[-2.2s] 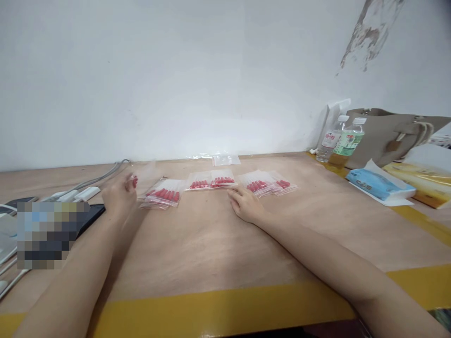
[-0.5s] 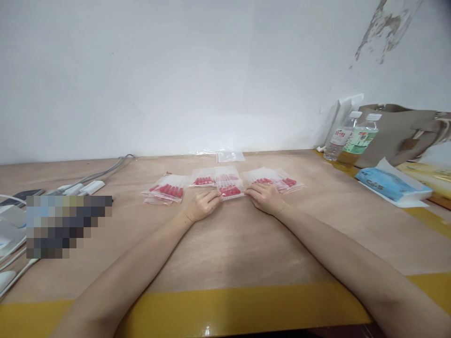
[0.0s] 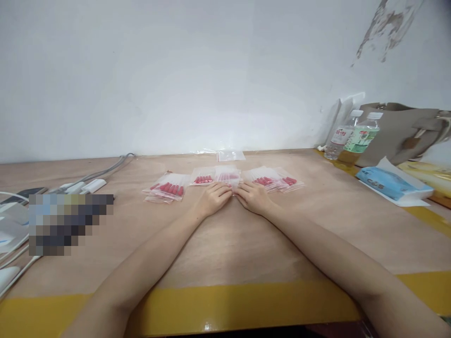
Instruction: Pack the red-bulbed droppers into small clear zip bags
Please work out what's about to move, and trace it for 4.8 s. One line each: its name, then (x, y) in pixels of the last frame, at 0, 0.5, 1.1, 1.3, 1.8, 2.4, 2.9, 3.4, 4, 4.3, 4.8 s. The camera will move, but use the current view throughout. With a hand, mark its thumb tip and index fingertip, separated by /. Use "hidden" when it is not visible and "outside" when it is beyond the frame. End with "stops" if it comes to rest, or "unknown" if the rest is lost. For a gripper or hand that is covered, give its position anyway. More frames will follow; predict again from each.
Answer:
clear zip bag of red droppers: (230, 186) (231, 186) (230, 182) (228, 183) (229, 174) stops
clear zip bag of red droppers: (173, 185) (173, 185) (173, 185) (173, 185) (173, 185) (174, 186) (217, 205) (231, 205) (229, 201) stops
left hand: (230, 193)/(232, 195) (230, 195)/(229, 197) (221, 193)/(223, 191) (222, 192)/(229, 185) (200, 187)/(201, 175) (168, 187)/(171, 185) (225, 217)/(234, 211) (230, 215)/(234, 206) (225, 216)/(230, 204) (229, 212)/(233, 204) (239, 209)/(240, 210)
right hand: (238, 193)/(235, 193) (240, 193)/(237, 194) (247, 187)/(244, 189) (243, 188)/(239, 190) (246, 192)/(240, 190) (250, 195)/(248, 197) (250, 216)/(245, 209) (247, 210)/(245, 212) (247, 205)/(247, 208) (246, 205)/(247, 207) (243, 207)/(244, 208)

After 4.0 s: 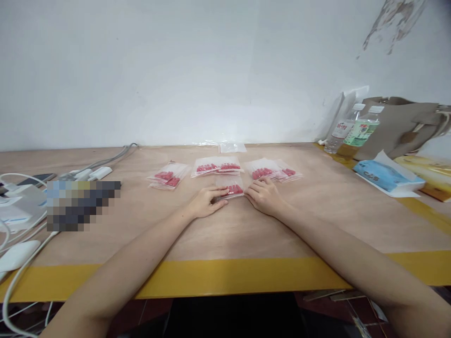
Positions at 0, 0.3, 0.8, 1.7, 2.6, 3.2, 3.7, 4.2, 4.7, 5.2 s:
clear zip bag of red droppers: (230, 187) (232, 187) (233, 186) (233, 186) (222, 160) (226, 161) stops
clear zip bag of red droppers: (168, 174) (168, 174) (168, 174) (168, 174) (173, 174) (204, 186) (228, 193) (234, 189) stops
left hand: (226, 202)/(231, 191) (230, 198)/(234, 192) (239, 195)/(240, 197) (221, 196)/(220, 197) (168, 176)/(169, 176) (217, 194)/(218, 197) (222, 210)/(228, 194) (229, 205)/(235, 194) (224, 201)/(224, 203) (223, 200)/(223, 202)
right hand: (247, 192)/(246, 195) (246, 192)/(247, 195) (243, 194)/(244, 196) (246, 195)/(246, 192) (229, 166)/(224, 162) (246, 196)/(243, 194) (248, 206)/(240, 200) (252, 196)/(250, 198) (253, 195)/(252, 200) (226, 198)/(229, 202)

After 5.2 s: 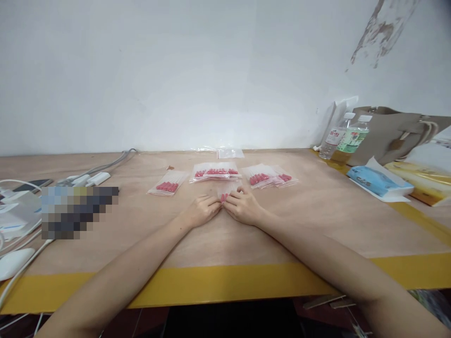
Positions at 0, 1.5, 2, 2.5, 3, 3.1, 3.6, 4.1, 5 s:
clear zip bag of red droppers: (230, 194) (242, 164) (239, 169) stops
clear zip bag of red droppers: (168, 183) (172, 187) (232, 199) (232, 195) stops
left hand: (221, 206)/(221, 208) (179, 193)/(171, 199) (237, 210)/(232, 201) (227, 215)/(234, 202) (225, 210)/(230, 202) (224, 208)/(226, 205) (222, 204)/(221, 205) (230, 205)/(232, 205) (221, 208)/(221, 197)
right hand: (224, 203)/(227, 207) (252, 165)/(246, 162) (241, 205)/(238, 198) (245, 210)/(239, 204) (246, 202)/(244, 203) (246, 201)/(245, 202) (246, 200)/(248, 203) (233, 205)/(233, 205) (248, 199)/(249, 203)

